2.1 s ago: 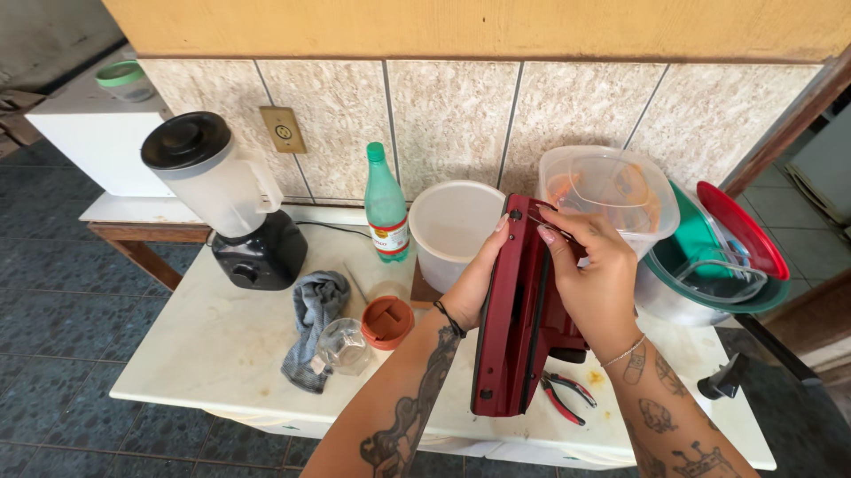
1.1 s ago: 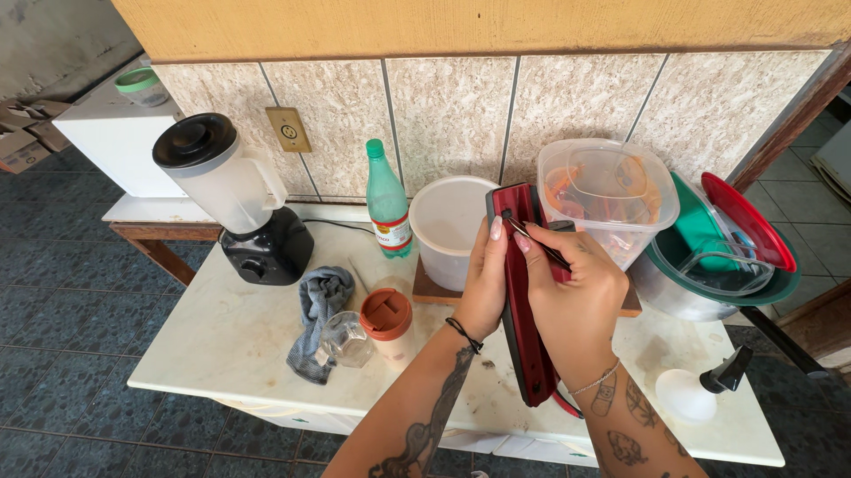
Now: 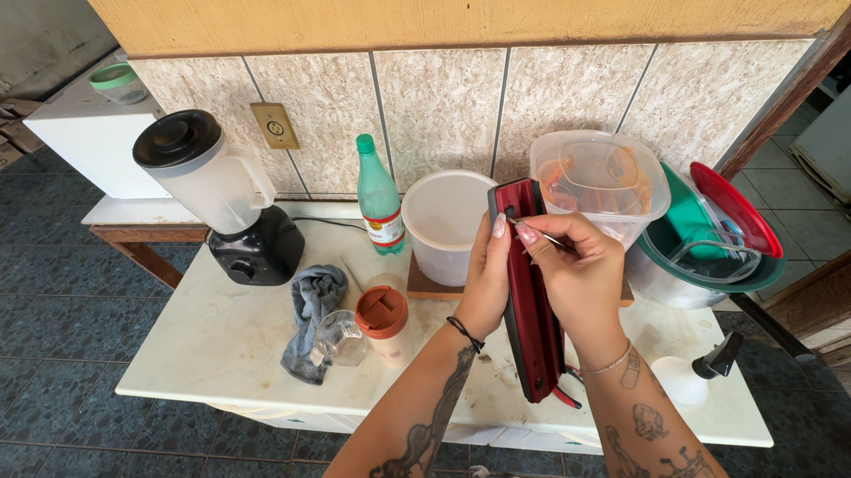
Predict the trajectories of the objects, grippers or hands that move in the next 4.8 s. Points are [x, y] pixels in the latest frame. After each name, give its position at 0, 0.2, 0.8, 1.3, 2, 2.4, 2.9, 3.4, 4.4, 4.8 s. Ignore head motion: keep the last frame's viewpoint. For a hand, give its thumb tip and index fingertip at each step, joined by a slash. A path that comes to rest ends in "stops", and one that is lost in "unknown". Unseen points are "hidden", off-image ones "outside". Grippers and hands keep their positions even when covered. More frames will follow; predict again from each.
red vacuum cleaner floor nozzle: [528, 295] [531, 295] [532, 290] [533, 286] [531, 280] [529, 291] [538, 311] [539, 308] [537, 296] [530, 296]
metal tweezers: [541, 234] [550, 237] [554, 243] [553, 237] [543, 227] [534, 216] [546, 222] [546, 223] [551, 210] [556, 213]
left hand: [499, 221]/[521, 204] [495, 220]/[523, 207] [507, 225]/[520, 201] [512, 227]/[519, 196] [499, 217]/[521, 192] [481, 212]/[528, 211] [487, 217]/[543, 214] [494, 215]/[539, 215] [504, 202]/[528, 191] [488, 202]/[530, 200]
right hand: [527, 231]/[527, 222] [535, 234]/[536, 219] [531, 233]/[534, 222] [541, 237]/[540, 225] [535, 228]/[534, 214] [526, 220]/[534, 200] [526, 228]/[529, 211] [529, 223]/[532, 211] [534, 205]/[538, 195] [536, 202]/[541, 198]

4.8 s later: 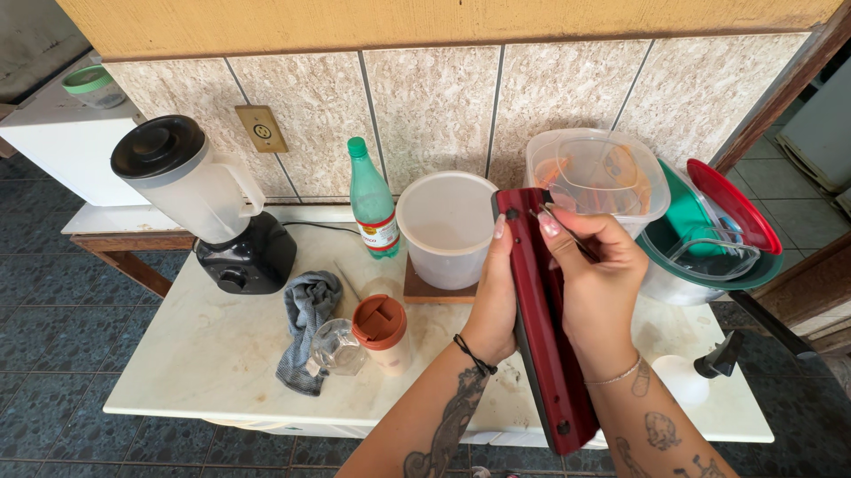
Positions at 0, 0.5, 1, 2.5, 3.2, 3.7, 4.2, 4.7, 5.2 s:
metal tweezers: [569, 234] [557, 231] [557, 231] [542, 210] [533, 217] [539, 222] [548, 222] [536, 221] [537, 217]
left hand: [495, 222]/[539, 217] [495, 222]/[536, 219] [504, 224]/[531, 212] [483, 215]/[521, 209] [484, 208]/[532, 206] [491, 211]/[536, 207] [489, 218]/[534, 214] [488, 215]/[534, 212] [491, 211]/[537, 205]
right hand: [547, 222]/[553, 218] [534, 230]/[536, 219] [538, 223]/[544, 215] [539, 212]/[537, 197] [527, 219]/[533, 201] [533, 225]/[537, 210] [545, 218]/[547, 210] [536, 224]/[539, 212] [534, 221]/[539, 208]

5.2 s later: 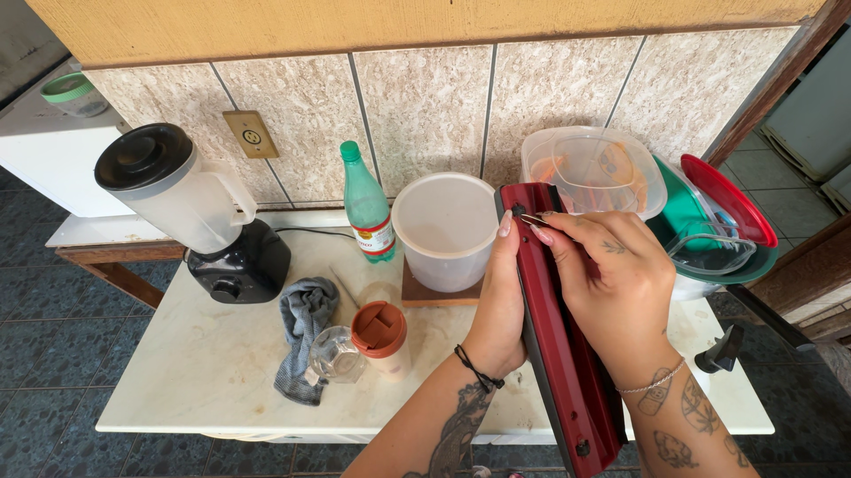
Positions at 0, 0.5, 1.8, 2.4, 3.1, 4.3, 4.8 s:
red vacuum cleaner floor nozzle: [558, 332] [558, 330] [567, 340] [564, 338] [564, 341] [570, 373] [576, 386]
metal tweezers: [549, 226] [546, 219] [563, 214] [556, 224] [625, 231] [584, 231] [596, 239]
left hand: [500, 219]/[546, 211] [501, 217]/[550, 214] [512, 223]/[561, 230] [512, 222]/[558, 223] [514, 224]/[563, 236] [534, 266]/[579, 275] [531, 271]/[583, 286]
right hand: [547, 230]/[552, 217] [550, 218]/[549, 211] [570, 217]/[568, 210] [561, 227]/[563, 215] [605, 209]/[621, 205] [550, 255]/[558, 247] [564, 262]/[558, 247]

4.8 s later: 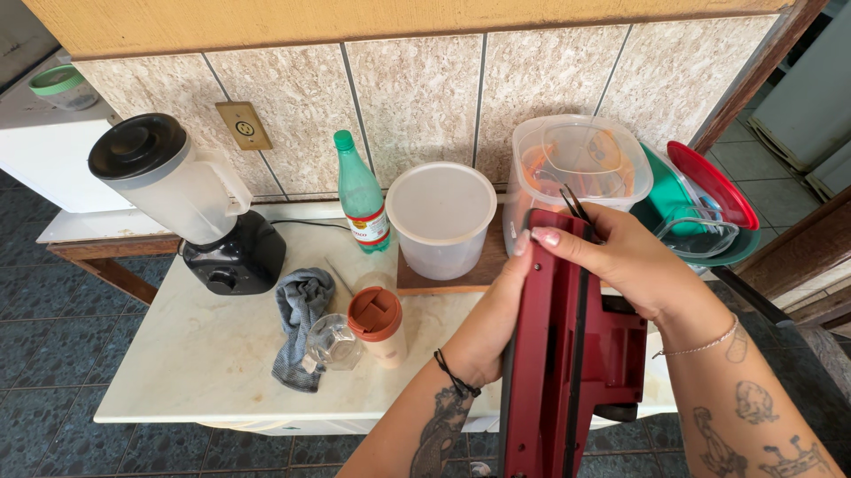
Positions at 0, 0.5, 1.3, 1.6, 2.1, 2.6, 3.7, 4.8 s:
red vacuum cleaner floor nozzle: [561, 348] [568, 360] [564, 362] [572, 360] [579, 347] [581, 342] [572, 326] [588, 322]
metal tweezers: [578, 211] [593, 209] [601, 282] [591, 279] [586, 246] [578, 229] [565, 220] [585, 217]
left hand: [518, 241]/[567, 257] [533, 269]/[575, 252] [516, 262]/[574, 262] [523, 258]/[577, 256] [532, 235]/[584, 244] [531, 222]/[575, 228] [527, 214]/[568, 225] [539, 209]/[587, 222]
right hand: [548, 232]/[544, 221] [564, 259]/[556, 229] [618, 288]/[631, 266] [611, 285]/[621, 273] [603, 254]/[602, 237] [589, 231]/[589, 220] [578, 223]/[573, 211] [598, 220]/[598, 206]

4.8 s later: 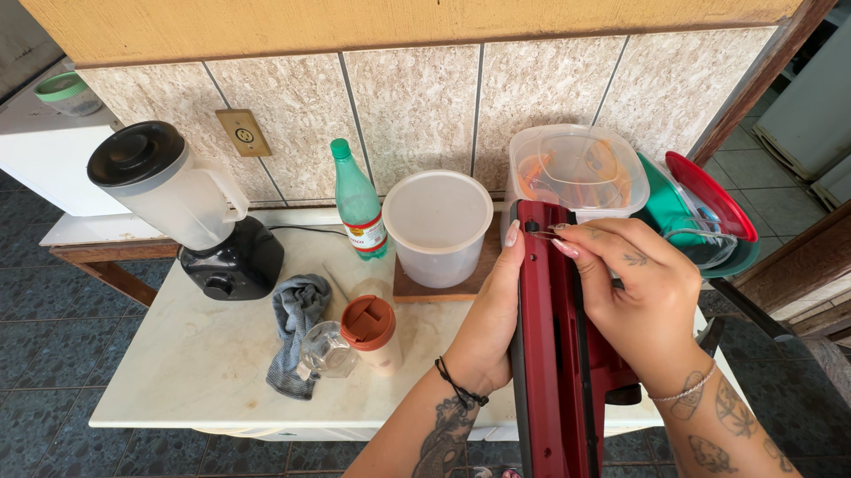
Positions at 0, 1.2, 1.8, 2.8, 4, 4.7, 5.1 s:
right hand: [567, 240]/[566, 226] [580, 242]/[581, 226] [584, 238]/[571, 223] [574, 238]/[573, 224] [584, 243]/[585, 228] [559, 242]/[558, 237] [562, 238]/[561, 228]

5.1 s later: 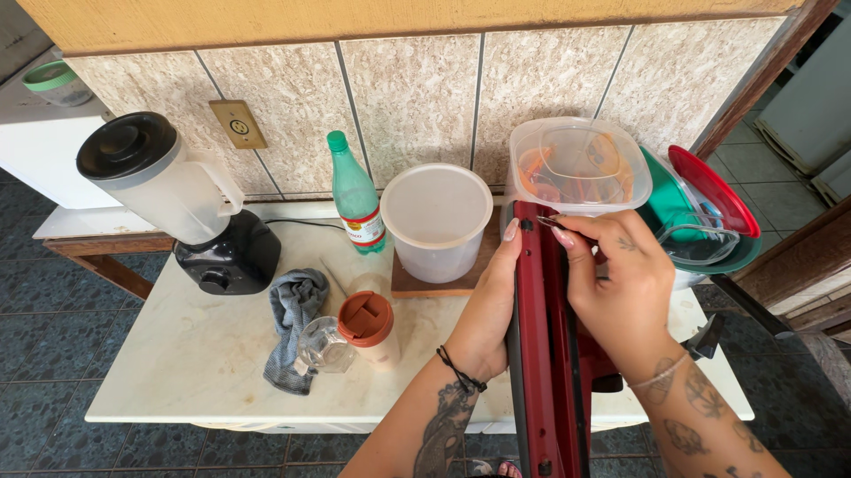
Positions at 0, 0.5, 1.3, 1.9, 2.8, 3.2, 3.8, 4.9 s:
metal tweezers: [558, 226] [550, 231] [562, 236] [559, 237] [565, 237] [574, 234] [553, 226] [545, 223]
left hand: [508, 226]/[554, 234] [515, 223]/[554, 234] [519, 227]/[562, 233] [519, 229]/[556, 232] [531, 230]/[561, 231] [522, 224]/[560, 228] [519, 221]/[553, 223] [516, 214]/[549, 223]
right hand: [567, 231]/[567, 222] [562, 236]/[556, 222] [574, 243]/[577, 227] [569, 240]/[569, 231] [581, 242]/[575, 227] [576, 232]/[578, 222] [570, 231]/[562, 216] [558, 224]/[556, 215]

